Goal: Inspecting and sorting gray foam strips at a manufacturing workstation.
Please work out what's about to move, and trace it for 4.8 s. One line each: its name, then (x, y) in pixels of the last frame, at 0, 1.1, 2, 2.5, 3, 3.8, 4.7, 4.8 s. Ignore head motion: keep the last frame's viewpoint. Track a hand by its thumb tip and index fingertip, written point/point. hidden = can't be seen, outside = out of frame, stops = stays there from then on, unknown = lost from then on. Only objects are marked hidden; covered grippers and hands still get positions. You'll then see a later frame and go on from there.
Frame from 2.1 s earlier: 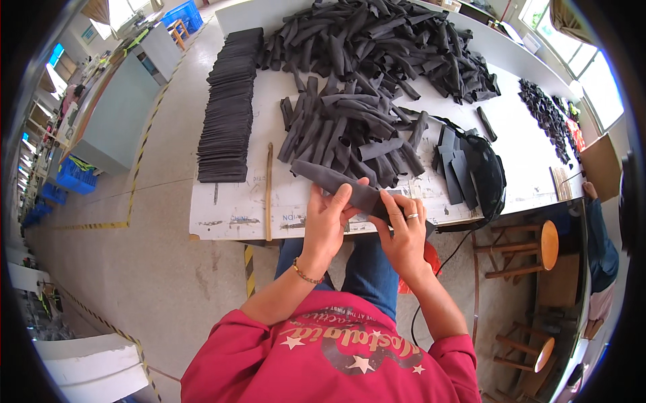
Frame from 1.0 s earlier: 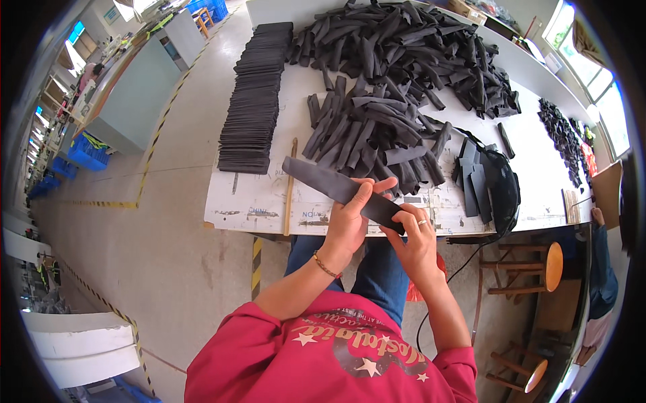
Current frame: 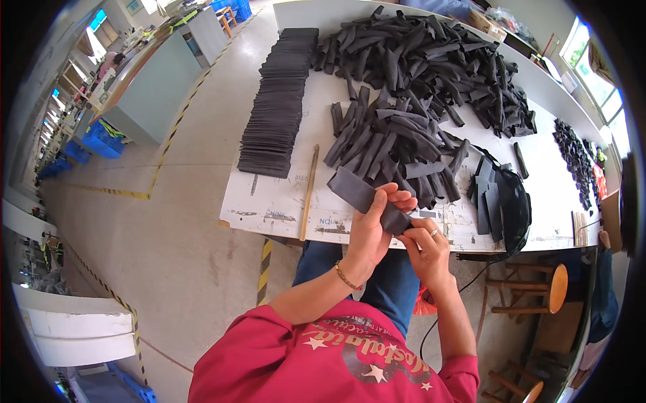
gray fabric sleeve: (365, 198) (366, 197) (367, 200) (383, 195) (389, 192) (425, 229) stops
left hand: (380, 191)/(395, 186) (384, 191)/(398, 187) (376, 190)/(394, 187) (372, 195)/(378, 198) (382, 201)/(381, 201) (373, 196)/(373, 197) (351, 167)/(345, 159) (346, 166)/(341, 161)
right hand: (401, 236)/(409, 234) (402, 229)/(408, 225) (404, 215)/(400, 218) (411, 224)/(413, 215) (410, 221)/(407, 215) (454, 235)/(459, 230) (485, 216)/(488, 211) (485, 215)/(487, 212)

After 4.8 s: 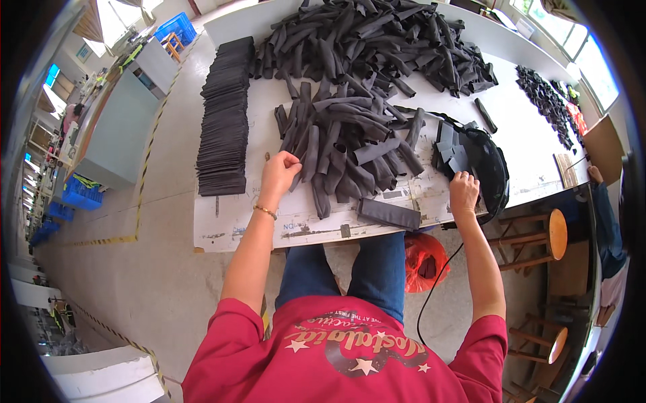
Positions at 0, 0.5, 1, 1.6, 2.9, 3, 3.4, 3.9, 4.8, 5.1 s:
gray fabric sleeve: (297, 171) (290, 170) (307, 175) (442, 150) (285, 170) (294, 155) (291, 147) (303, 180) (320, 195) (325, 200)
black flat insert strip: hidden hidden (473, 159) (472, 175) (413, 213) (408, 224) (391, 254) (366, 230) (377, 229) (386, 226)
black flat insert strip: hidden hidden hidden (455, 156) (325, 179) (333, 156) (372, 153) stops
left hand: (300, 167)/(295, 163) (286, 173)/(290, 179) (304, 176)/(320, 172) (453, 157)/(437, 166) (307, 175)/(306, 181) (315, 154)/(315, 159) (297, 146)/(305, 151) (308, 183)/(314, 174) (326, 192)/(333, 190) (328, 198)/(332, 189)
right hand: (458, 180)/(460, 177) (459, 169)/(461, 167) (476, 160)/(478, 160) (474, 172)/(477, 174) (416, 220)/(419, 215) (411, 229)/(417, 224) (390, 264)/(398, 248) (354, 246)/(362, 223) (360, 234)/(360, 219) (367, 228)/(366, 215)

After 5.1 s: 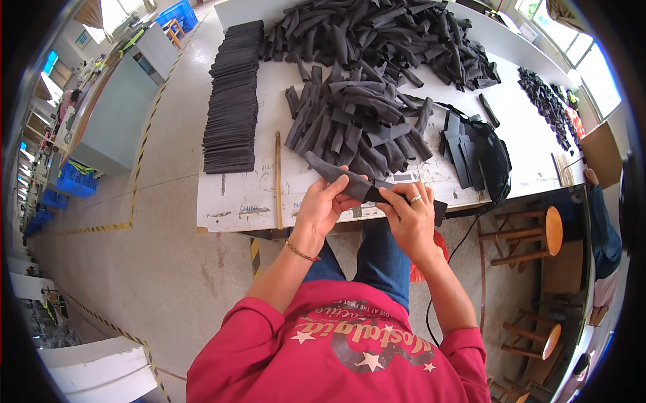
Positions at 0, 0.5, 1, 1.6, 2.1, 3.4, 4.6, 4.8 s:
gray fabric sleeve: (339, 177) (334, 173) (323, 179) (324, 179) (327, 179) (333, 181) stops
black flat insert strip: (402, 204) (387, 200) (370, 206) (370, 205) (375, 197) hidden hidden hidden
left hand: (343, 175)/(346, 167) (353, 181)/(349, 161) (357, 179)/(365, 174) (361, 180)/(373, 175) (336, 164)/(351, 157) (357, 174)/(370, 167) (338, 168)/(358, 158) (333, 166)/(354, 156)
right hand: (383, 206)/(384, 191) (373, 208)/(380, 184) (365, 218)/(374, 203) (366, 216)/(372, 203) (380, 214)/(385, 207) (373, 206)/(377, 202) (361, 204)/(367, 201) (368, 205)/(375, 202)

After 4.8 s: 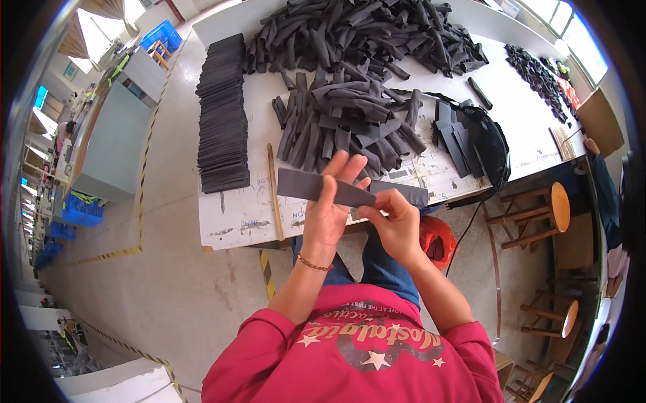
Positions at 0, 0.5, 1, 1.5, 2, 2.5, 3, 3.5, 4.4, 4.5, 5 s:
gray fabric sleeve: (325, 188) (343, 195) (426, 177) (397, 191) stops
black flat insert strip: (374, 133) (374, 133) (374, 133) (374, 133) (374, 133) (358, 124) (382, 130) (380, 178) (387, 200) (388, 200) (368, 208)
gray fabric sleeve: hidden hidden hidden hidden hidden (335, 157) (335, 162) (334, 175) (329, 176) (329, 174) (341, 179)
left hand: (323, 175)/(343, 162) (311, 183)/(319, 177) (318, 158)/(326, 156) (314, 163)/(314, 162) (308, 113)/(307, 109) (340, 139)/(334, 136) (343, 154)/(339, 149) (332, 180)/(331, 176) (337, 179)/(334, 168) (335, 179)/(334, 167) (346, 186)/(345, 165)
right hand: (364, 209)/(371, 205) (382, 205)/(384, 201) (458, 173)/(454, 179) (430, 188)/(434, 185) (420, 167)/(422, 165) (361, 136)/(360, 124) (383, 124)/(387, 118) (384, 198)/(387, 170) (387, 209)/(385, 194) (388, 209)/(386, 194) (372, 226)/(372, 201)

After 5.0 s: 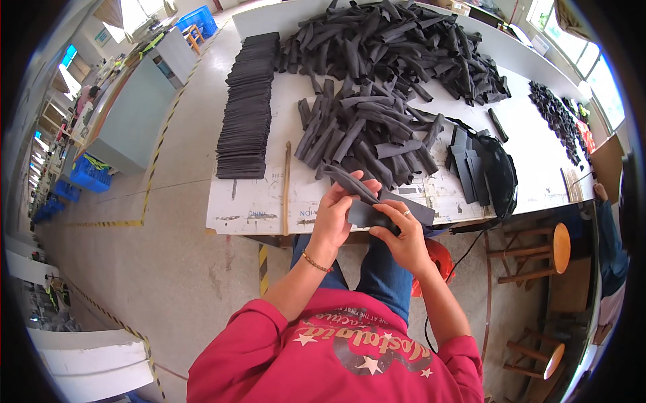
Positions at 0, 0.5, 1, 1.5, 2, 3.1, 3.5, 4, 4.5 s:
black flat insert strip: (373, 216) (386, 222) (405, 194) (414, 188) (429, 173) (390, 193) (386, 212) (399, 209) (376, 210)
gray fabric sleeve: (352, 184) (353, 190) (370, 213) (370, 217) (369, 223) (332, 182) (328, 183) (340, 189) (323, 183)
left hand: (355, 192)/(358, 172) (340, 176)/(355, 172) (364, 203)/(365, 195) (364, 200)/(369, 197) (367, 206)/(362, 197) (336, 185)/(345, 182) (326, 180)/(336, 179) (337, 186)/(347, 179) (352, 186)/(356, 173)
right hand: (375, 233)/(378, 209) (386, 236)/(389, 210) (382, 198)/(384, 200) (390, 187)/(388, 195) (397, 177)/(398, 178) (383, 202)/(394, 183) (382, 224)/(387, 201) (386, 214)/(389, 202) (368, 221)/(380, 192)

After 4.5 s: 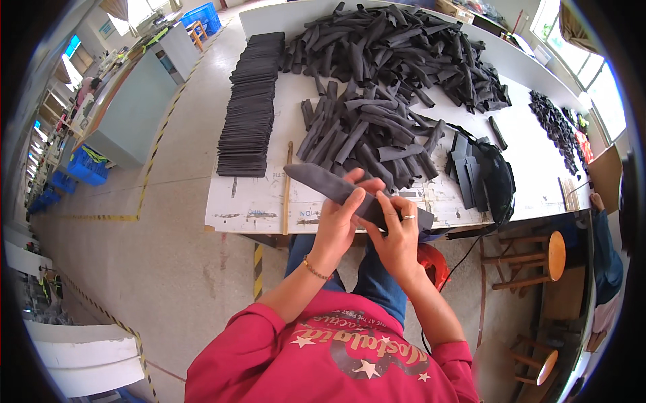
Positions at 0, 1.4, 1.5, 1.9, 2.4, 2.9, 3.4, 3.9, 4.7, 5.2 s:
black flat insert strip: (378, 212) (359, 207) (359, 208) (363, 209) hidden hidden hidden hidden hidden hidden
gray fabric sleeve: (326, 183) (313, 187) (318, 189) (325, 190) (332, 193) (333, 192) (334, 190) (334, 191) (326, 191) (351, 192)
left hand: (355, 187)/(359, 175) (342, 184)/(356, 179) (345, 186)/(359, 181) (349, 187)/(362, 181) (331, 177)/(348, 171) (333, 178)/(351, 172) unknown
right hand: (369, 222)/(382, 194) (367, 223)/(370, 216) (364, 221)/(367, 215) (365, 223)/(369, 213) (375, 219)/(377, 215) (372, 217)/(374, 213) (370, 215)/(372, 211) (369, 215)/(371, 210) (365, 195)/(362, 197) (381, 205)/(386, 206)

